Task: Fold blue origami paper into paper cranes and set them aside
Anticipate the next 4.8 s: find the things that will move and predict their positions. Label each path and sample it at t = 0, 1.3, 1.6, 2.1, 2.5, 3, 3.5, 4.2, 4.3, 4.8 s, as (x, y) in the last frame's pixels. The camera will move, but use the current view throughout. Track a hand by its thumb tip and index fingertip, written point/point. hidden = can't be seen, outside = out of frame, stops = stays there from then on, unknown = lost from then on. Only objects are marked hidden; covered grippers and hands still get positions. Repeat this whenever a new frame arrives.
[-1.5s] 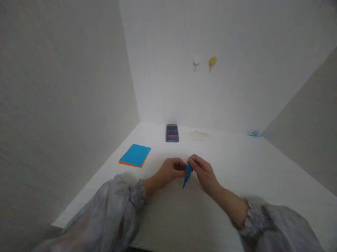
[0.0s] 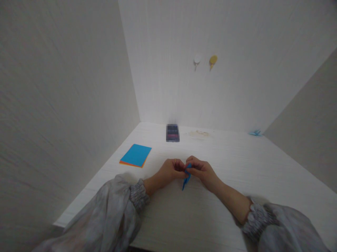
partly folded blue paper crane: (187, 176) (186, 173) (187, 176) (186, 178) (185, 169) (185, 166) (187, 164) (185, 163) stops
left hand: (190, 177)/(186, 171) (189, 171)/(184, 165) (190, 175)/(185, 168) (189, 178)/(184, 167) (186, 170)/(181, 162) (186, 168)/(182, 160) (187, 166)/(183, 163) (188, 168)/(183, 160) (188, 168)/(182, 159) (188, 170)/(180, 162)
right hand: (187, 169)/(186, 169) (186, 166)/(186, 168) (185, 168)/(187, 171) (186, 165)/(189, 173) (186, 167)/(185, 165) (187, 166)/(187, 162) (189, 165)/(188, 165) (188, 166)/(186, 165) (188, 166)/(185, 165) (187, 166)/(185, 168)

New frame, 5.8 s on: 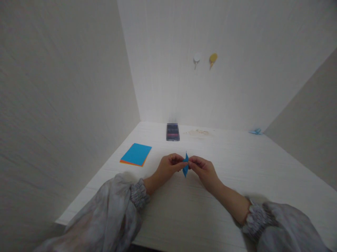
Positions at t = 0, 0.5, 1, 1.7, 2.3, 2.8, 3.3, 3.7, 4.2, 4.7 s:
partly folded blue paper crane: (186, 165) (185, 166) (184, 167) (183, 176) (183, 176) stops
left hand: (187, 164)/(184, 162) (187, 164)/(182, 165) (187, 163)/(183, 163) (187, 169)/(183, 170) (187, 170)/(183, 171) (187, 171)/(184, 171) (187, 171)/(185, 172) stops
right hand: (188, 163)/(187, 164) (187, 163)/(186, 165) (186, 162)/(186, 166) (187, 162)/(187, 162) (187, 162)/(187, 162) (187, 163)/(189, 162) (188, 162)/(193, 159) (188, 162)/(192, 159) (190, 161)/(192, 157) (191, 157)/(193, 152)

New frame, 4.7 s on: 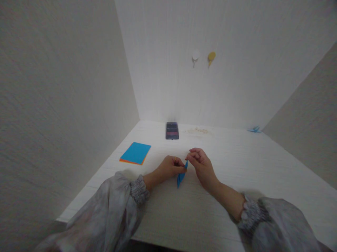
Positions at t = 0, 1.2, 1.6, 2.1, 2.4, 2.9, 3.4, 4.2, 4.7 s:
partly folded blue paper crane: (182, 176) (182, 178) (183, 174) (183, 171) (182, 165) (186, 162) stops
left hand: (186, 171)/(183, 171) (188, 173)/(184, 173) (187, 168)/(183, 169) (186, 164)/(182, 166) (185, 159)/(181, 162) (186, 160)/(188, 156) (184, 159)/(185, 159) (185, 160)/(186, 156) (182, 157)/(183, 160)
right hand: (190, 154)/(192, 150) (188, 155)/(186, 163) (184, 163)/(187, 165) (187, 156)/(187, 163) (183, 163)/(185, 162) (187, 161)/(189, 159) (187, 159)/(184, 160) (187, 158)/(184, 162) (189, 159)/(185, 158)

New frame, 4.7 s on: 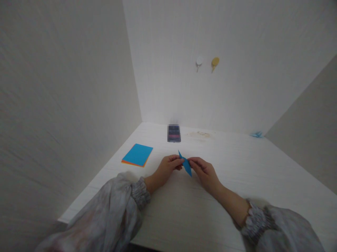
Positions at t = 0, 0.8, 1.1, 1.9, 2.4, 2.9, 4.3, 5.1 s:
left hand: (184, 160)/(184, 164) (184, 161)/(185, 163) (186, 162)/(188, 163) (187, 167)/(191, 163) (189, 168)/(184, 163) (187, 164)/(185, 162) (189, 169)/(186, 165) (188, 171)/(189, 166)
right hand: (191, 163)/(186, 162) (190, 174)/(183, 165) (190, 175)/(184, 167) (191, 172)/(185, 169) (191, 173)/(186, 172) (191, 167)/(191, 167) (190, 166)/(192, 160) (188, 166)/(191, 164)

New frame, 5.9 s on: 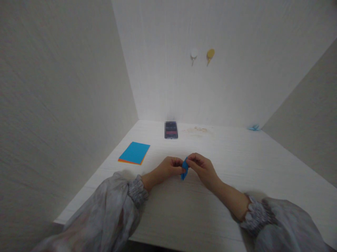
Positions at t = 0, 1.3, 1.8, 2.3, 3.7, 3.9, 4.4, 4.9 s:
partly folded blue paper crane: (185, 169) (182, 160) (185, 159) (185, 160) (184, 157) (184, 158) (184, 161) (184, 162)
left hand: (187, 172)/(187, 169) (186, 163)/(184, 160) (185, 161)/(188, 158) (186, 163)/(188, 160) (186, 160)/(184, 157) (187, 161)/(185, 158) (187, 163)/(186, 159) (187, 163)/(186, 161)

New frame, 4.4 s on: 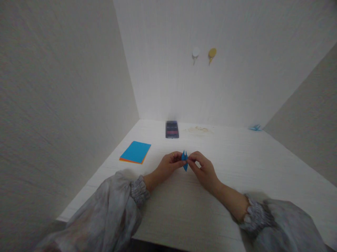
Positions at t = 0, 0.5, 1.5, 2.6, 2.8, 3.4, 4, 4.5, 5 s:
partly folded blue paper crane: (185, 161) (185, 162) (185, 165) (186, 167) (185, 168) (186, 168) (183, 164) stops
left hand: (188, 162)/(187, 159) (188, 163)/(187, 161) (188, 165)/(188, 164) (188, 167)/(187, 166) (189, 168)/(187, 167) (190, 169)/(188, 167) (187, 167)/(185, 164) (188, 165)/(184, 165) (188, 163)/(186, 164)
right hand: (189, 160)/(188, 163) (188, 161)/(188, 163) (187, 162)/(189, 163) (188, 160)/(190, 160) (188, 160)/(192, 159) (187, 160)/(190, 157) (186, 163)/(186, 164) stops

